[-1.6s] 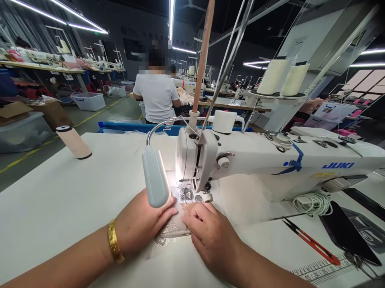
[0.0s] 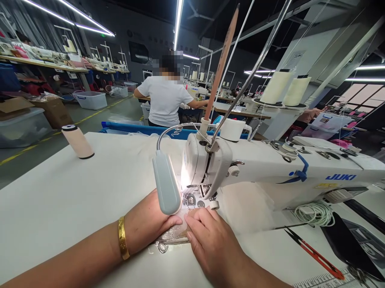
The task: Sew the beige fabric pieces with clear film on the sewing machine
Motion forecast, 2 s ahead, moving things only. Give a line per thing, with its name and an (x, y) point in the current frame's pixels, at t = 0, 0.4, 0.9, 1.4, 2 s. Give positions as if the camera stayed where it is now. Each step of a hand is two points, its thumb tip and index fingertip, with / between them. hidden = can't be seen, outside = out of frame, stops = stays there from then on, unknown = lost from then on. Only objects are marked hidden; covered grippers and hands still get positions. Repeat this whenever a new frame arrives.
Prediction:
sheer beige fabric piece: (179, 226) (182, 224) (182, 219) (182, 218) (184, 215)
left hand: (185, 218)/(183, 206) (181, 216)/(182, 220) (182, 216)/(183, 228) (179, 216)/(180, 229) (178, 212)/(181, 222)
right hand: (194, 230)/(185, 228) (194, 229)/(184, 226) (193, 226)/(184, 221) (195, 226)/(183, 222) (199, 220)/(189, 222)

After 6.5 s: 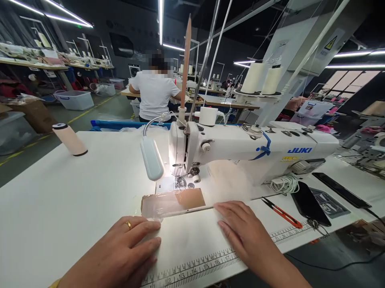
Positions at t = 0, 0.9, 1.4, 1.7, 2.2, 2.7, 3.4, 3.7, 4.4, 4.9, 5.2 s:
sheer beige fabric piece: (183, 232) (169, 224) (169, 226) (178, 241) (165, 223) (168, 224) (171, 217) (170, 216) (171, 214) (161, 213) (167, 207)
left hand: (153, 247)/(163, 246) (152, 201)/(150, 202) (159, 210)/(154, 226) (163, 261)/(164, 275) (157, 206)/(157, 209) (170, 200)/(158, 213) (170, 196)/(157, 212) (173, 197)/(162, 213) (171, 198)/(156, 212) (170, 193)/(159, 198) (174, 192)/(166, 193)
right hand: (223, 220)/(212, 209) (196, 203)/(193, 209) (188, 220)/(180, 218) (189, 220)/(177, 213) (163, 225)/(167, 213) (171, 212)/(169, 211) (174, 207)/(177, 210) (174, 208)/(179, 208) (179, 197)/(185, 211) (177, 214)/(186, 223) (186, 203)/(184, 207)

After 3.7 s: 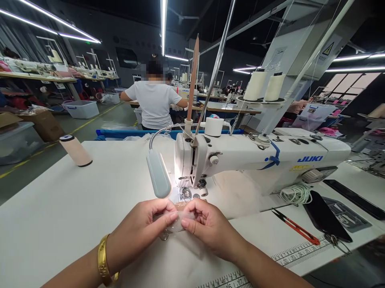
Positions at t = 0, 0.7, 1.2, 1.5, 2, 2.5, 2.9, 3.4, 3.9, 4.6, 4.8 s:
sheer beige fabric piece: (177, 232) (178, 230) (168, 228) (173, 220) (177, 217) (177, 216) (177, 216) (177, 216) (179, 216) (180, 209) (180, 208)
left hand: (180, 211)/(168, 228) (178, 212)/(163, 228) (176, 206)/(165, 211) (180, 204)/(171, 205) (173, 200)/(168, 211) (175, 206)/(177, 210) (173, 204)/(178, 210) (171, 209)/(178, 211) (174, 210)/(179, 212) (176, 206)/(181, 196) (176, 206)/(180, 198)
right hand: (181, 223)/(186, 222) (186, 211)/(193, 226) (184, 228)/(194, 239) (193, 215)/(192, 221) (197, 218)/(184, 223) (199, 222)/(180, 221) (199, 222)/(181, 220) (199, 221)/(182, 224) (199, 223)/(182, 223) (201, 221)/(184, 217) (201, 222)/(183, 216)

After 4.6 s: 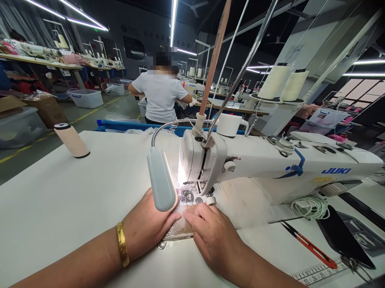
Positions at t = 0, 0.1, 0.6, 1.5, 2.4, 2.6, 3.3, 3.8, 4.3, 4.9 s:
sheer beige fabric piece: (180, 213) (181, 212) (181, 212) (182, 212) (180, 210) (181, 209) (181, 206) (182, 205) (182, 201) (170, 189)
left hand: (177, 210)/(182, 199) (176, 210)/(181, 201) (176, 209)/(178, 207) (177, 212)/(180, 223) (181, 207)/(182, 217) (181, 209)/(185, 218) (178, 212)/(184, 220) (181, 209)/(186, 219) (182, 199)/(187, 209) (168, 202)/(175, 189)
right hand: (203, 229)/(184, 223) (202, 229)/(183, 222) (202, 227)/(182, 220) (200, 221)/(183, 218) (195, 230)/(182, 229) (195, 231)/(182, 230) (197, 224)/(180, 216) (198, 222)/(185, 222) (202, 207)/(191, 202) (233, 263)/(225, 250)

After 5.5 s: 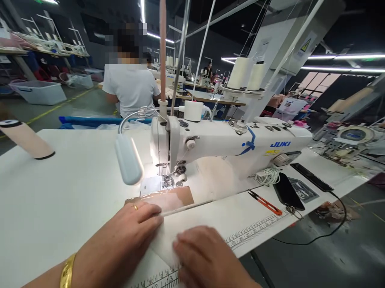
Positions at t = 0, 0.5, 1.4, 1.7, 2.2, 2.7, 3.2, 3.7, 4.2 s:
sheer beige fabric piece: (171, 228) (163, 234) (161, 228) (160, 226) (158, 225) (155, 220) (156, 247) (158, 228) (157, 220)
left hand: (150, 222)/(159, 231) (151, 250)/(148, 257) (155, 213)/(152, 221) (152, 207)/(148, 217) (148, 199)/(142, 214) (141, 195)/(139, 207) (149, 230)/(143, 246) (163, 209)/(153, 217) (159, 199)/(152, 214)
right hand: (178, 266)/(170, 250) (180, 254)/(172, 247) (172, 228)/(170, 209) (172, 229)/(170, 210) (177, 212)/(178, 218) (177, 209)/(178, 214) (161, 248)/(150, 223) (154, 225)/(168, 222) (158, 207)/(167, 209)

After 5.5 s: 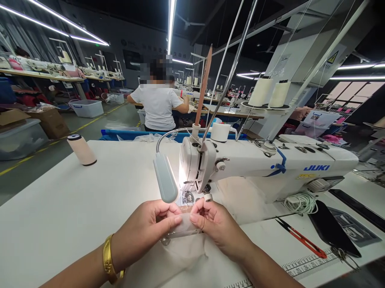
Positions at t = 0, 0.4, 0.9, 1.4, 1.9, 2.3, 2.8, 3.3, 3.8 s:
sheer beige fabric piece: (185, 236) (183, 236) (174, 233) (175, 225) (181, 220) (180, 218) (181, 219) (182, 217) (182, 215)
left hand: (185, 217)/(179, 227) (183, 213)/(171, 231) (182, 211)/(169, 216) (183, 203)/(173, 205) (180, 217)/(179, 210) (180, 216)/(181, 201) (180, 217)/(181, 205) (178, 214)/(181, 221) (178, 210)/(172, 229)
right hand: (189, 214)/(194, 221) (189, 215)/(195, 222) (188, 237)/(197, 246) (200, 223)/(185, 225) (200, 224)/(186, 223) (200, 224)/(184, 219) (199, 224)/(186, 221) (197, 221)/(185, 219) (197, 222)/(185, 223)

